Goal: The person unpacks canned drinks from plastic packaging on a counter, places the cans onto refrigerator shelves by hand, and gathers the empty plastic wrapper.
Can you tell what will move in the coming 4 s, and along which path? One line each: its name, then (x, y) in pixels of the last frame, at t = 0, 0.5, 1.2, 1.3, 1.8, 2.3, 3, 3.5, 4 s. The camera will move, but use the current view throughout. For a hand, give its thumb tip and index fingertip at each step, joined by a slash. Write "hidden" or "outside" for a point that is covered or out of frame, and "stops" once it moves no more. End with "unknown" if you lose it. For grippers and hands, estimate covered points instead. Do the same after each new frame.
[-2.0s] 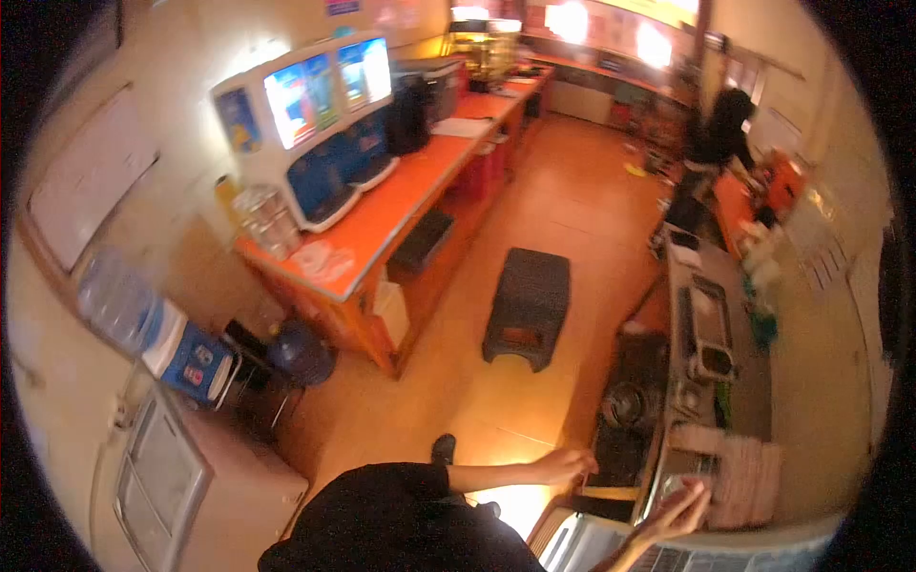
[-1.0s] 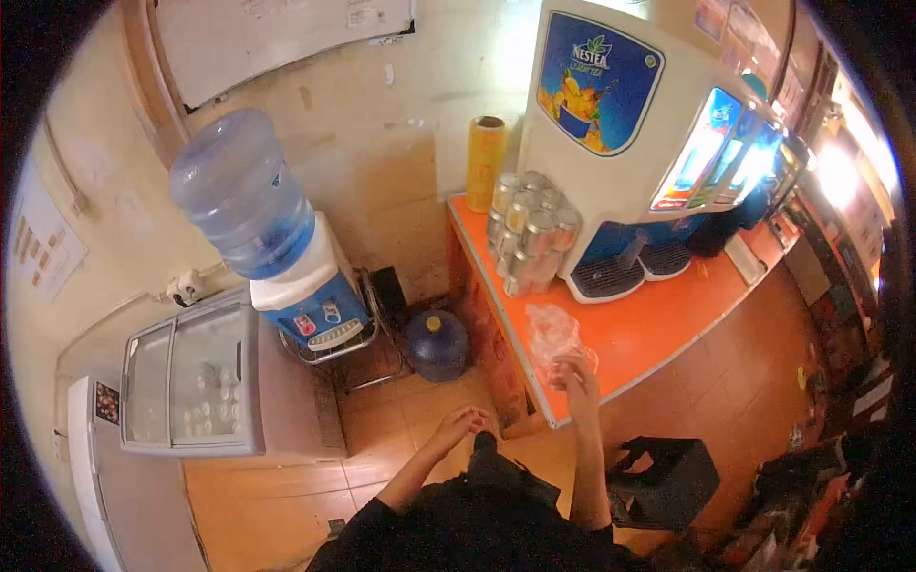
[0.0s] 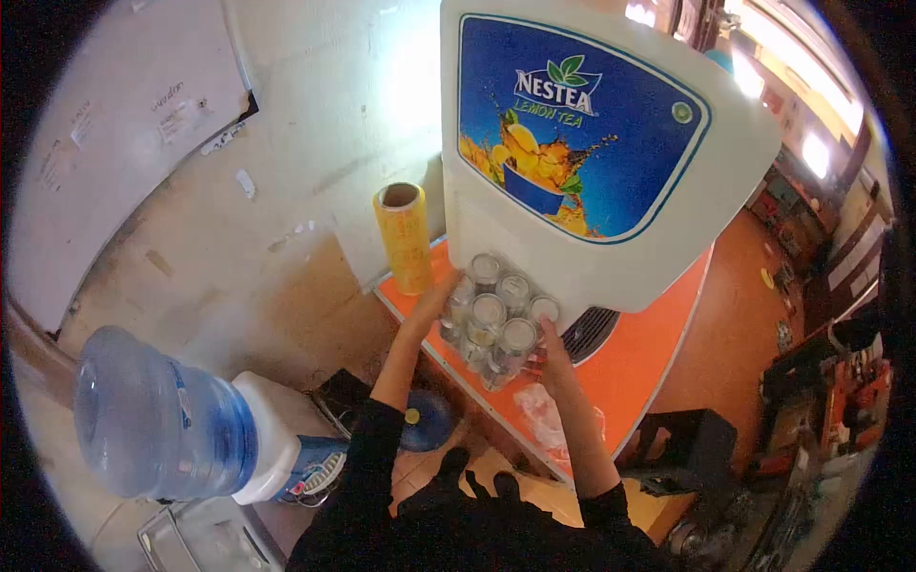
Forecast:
shrink-wrapped pack of tall cans: (498, 315) (493, 317) (533, 357) (564, 383) (633, 401) (637, 375) stops
shrink-wrapped pack of short cans: (502, 365) (502, 365) (502, 365) (502, 365) (502, 365) (502, 365) (487, 344) (532, 380) (569, 414)
white and silver drink can: hidden hidden hidden hidden (492, 332) (492, 332) (469, 332) (514, 357) hidden
white and silver drink can: hidden hidden hidden hidden (505, 349) (505, 349) (485, 350) (529, 388) (567, 430)
white and silver drink can: hidden hidden hidden hidden (511, 316) (511, 316) (490, 315) (543, 346) (571, 391)
white and silver drink can: hidden hidden hidden hidden (525, 333) (525, 333) (507, 334) (557, 373) (588, 409)
left hand: (455, 273)/(463, 281) (450, 269)/(467, 282) (470, 315)/(489, 322) (508, 338)/(524, 345) (606, 353)/(618, 365) (600, 334)/(610, 352) (466, 312)/(457, 313) (516, 361)/(521, 333) (557, 407)/(548, 376)
right hand: (541, 318)/(526, 333) (555, 325)/(530, 332) (621, 374)/(585, 356) (643, 394)/(612, 377) (682, 418)/(659, 398) (671, 397)/(654, 388) (505, 356)/(514, 370) (552, 394)/(552, 408) (581, 428)/(603, 443)

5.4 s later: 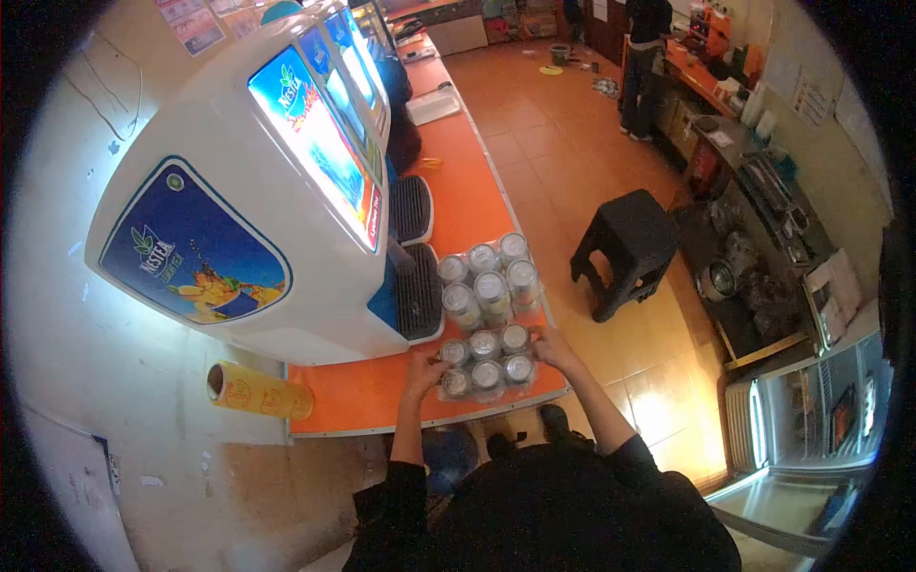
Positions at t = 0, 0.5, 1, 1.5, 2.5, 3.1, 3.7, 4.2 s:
white and silver drink can: (455, 383) (456, 388) (454, 388) (452, 387) (451, 386) (436, 398) (390, 408) (382, 418)
white and silver drink can: (487, 378) (484, 384) (483, 380) (486, 380) hidden hidden hidden (440, 390)
left hand: (450, 364)/(449, 358) (445, 368)/(439, 359) (439, 378)/(438, 366) (447, 390)/(445, 378) (465, 386)/(443, 374) (437, 401)/(433, 390) (401, 416)/(372, 387) (387, 422)/(371, 390)
right hand: (527, 347)/(526, 333) (476, 361)/(505, 318) (496, 355)/(504, 320) (510, 363)/(503, 326) (472, 382)/(475, 364) (475, 375)/(471, 358) (479, 396)/(453, 386) (467, 399)/(460, 349)

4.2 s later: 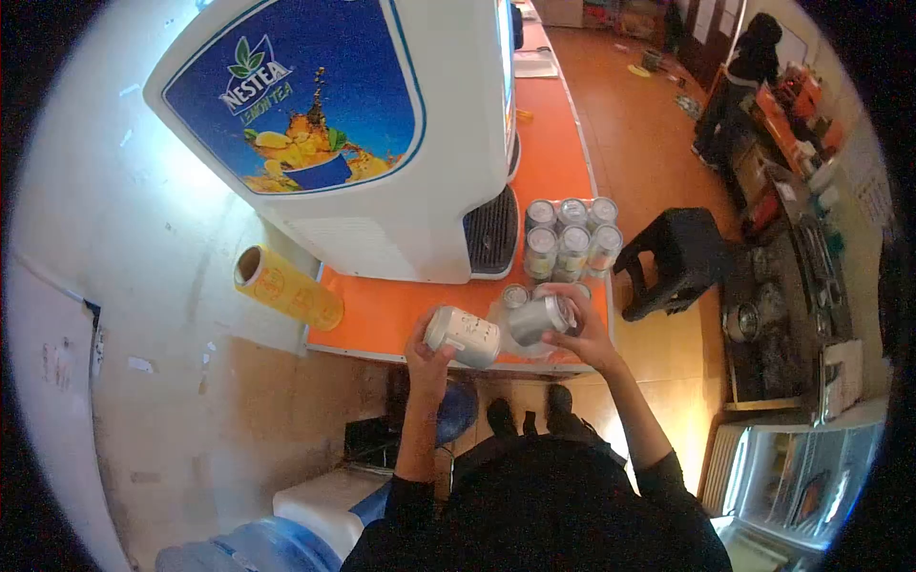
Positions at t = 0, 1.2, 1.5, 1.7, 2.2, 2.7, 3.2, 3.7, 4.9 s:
white and silver drink can: (464, 336) (799, 440) (822, 457) (832, 456) hidden hidden hidden hidden (846, 462)
white and silver drink can: (540, 319) (819, 451) (829, 477) (839, 479) hidden hidden hidden hidden hidden
left hand: (453, 346)/(437, 308) (805, 404)/(813, 434) (832, 426)/(831, 457) (843, 429)/(837, 458) unknown
right hand: (542, 341)/(549, 289) (831, 446)/(826, 444) (830, 478)/(833, 473) (840, 476)/(841, 477) unknown

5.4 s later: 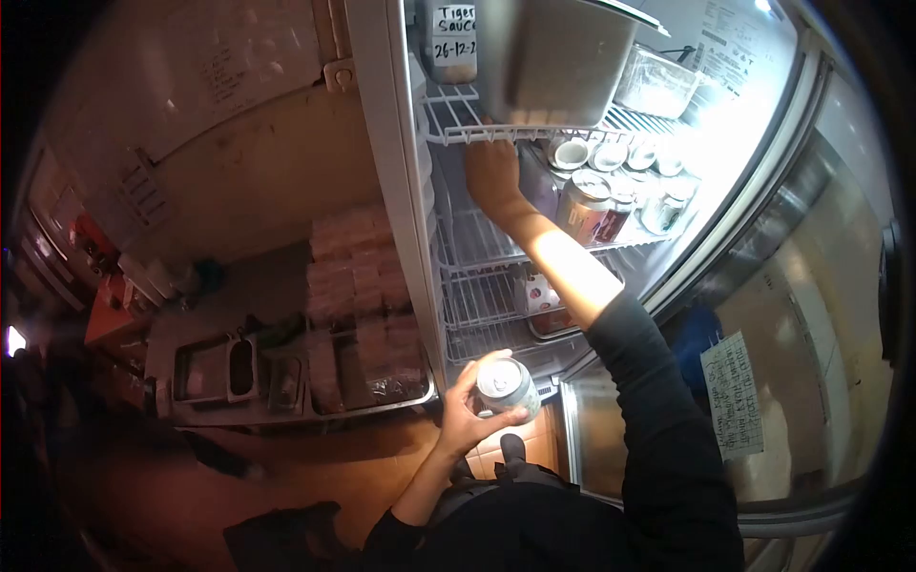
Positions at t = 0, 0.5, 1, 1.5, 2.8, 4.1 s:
white and silver drink can: (507, 390) (499, 233) (504, 193) (501, 189) hidden hidden
left hand: (527, 415)/(508, 356) (525, 257)/(488, 193) (523, 209)/(500, 163) (502, 209)/(482, 165) outside unknown
right hand: (471, 150)/(470, 138) (506, 177)/(503, 161) (655, 225)/(633, 209) (620, 327)/(594, 317) unknown

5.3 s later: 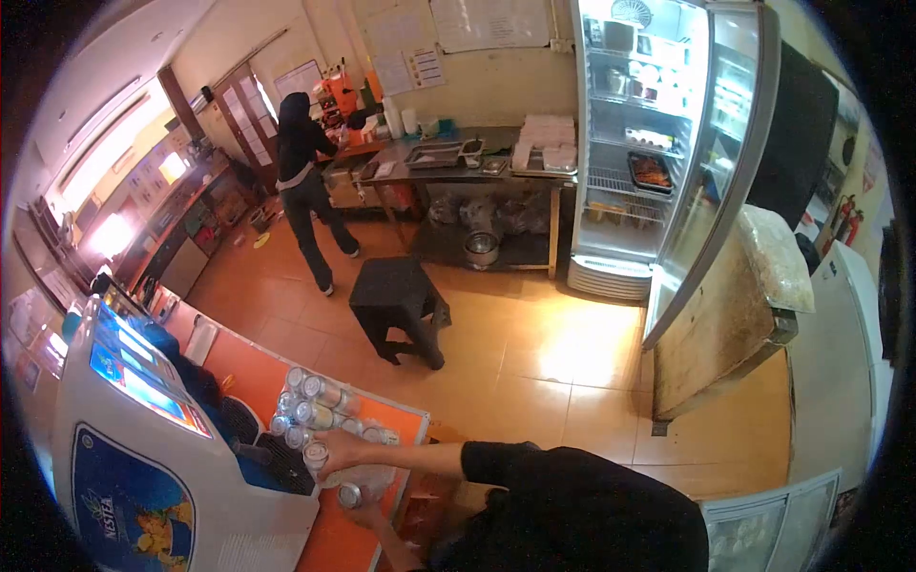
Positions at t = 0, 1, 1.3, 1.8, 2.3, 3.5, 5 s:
white and silver drink can: (353, 495) (518, 203) (582, 114) (596, 65) (602, 63) hidden hidden
white and silver drink can: (318, 456) (639, 174) (643, 124) (616, 75) hidden (619, 74) (619, 74)
left hand: (362, 488)/(341, 493) (521, 199)/(496, 202) (589, 120)/(569, 109) (607, 73)/(592, 61) (612, 68)/(596, 59) (606, 61)/(597, 58) (622, 57)/(613, 48)
right hand: (323, 480)/(315, 443) (643, 165)/(640, 172) (644, 120)/(645, 123) (612, 80)/(620, 69) (617, 85)/(623, 76) (614, 85)/(616, 72) (610, 99)/(613, 95)

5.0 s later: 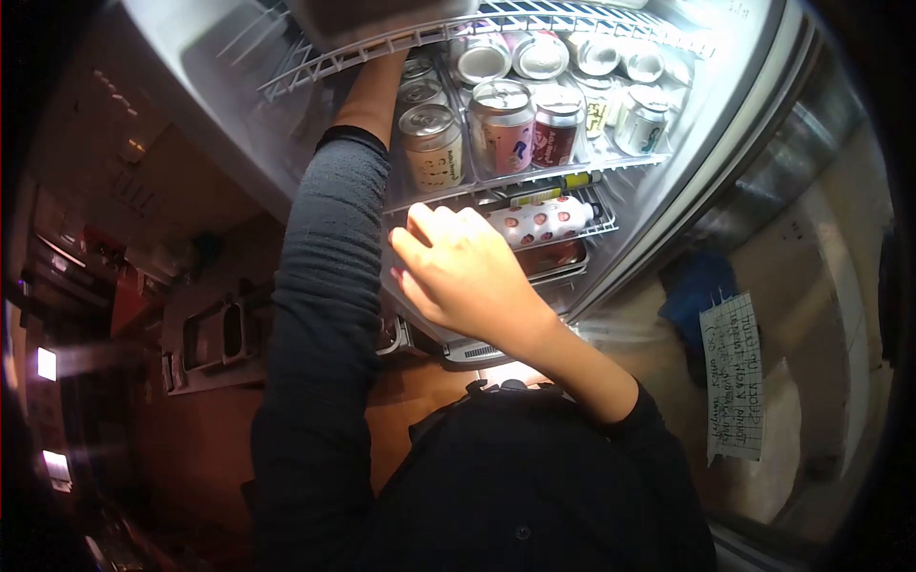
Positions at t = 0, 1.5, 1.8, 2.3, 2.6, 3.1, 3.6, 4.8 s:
left hand: (428, 6)/outside (340, 307)/(285, 263) outside outside outside outside outside outside
right hand: (407, 273)/(413, 250) (378, 493)/(364, 472) outside outside outside outside outside outside

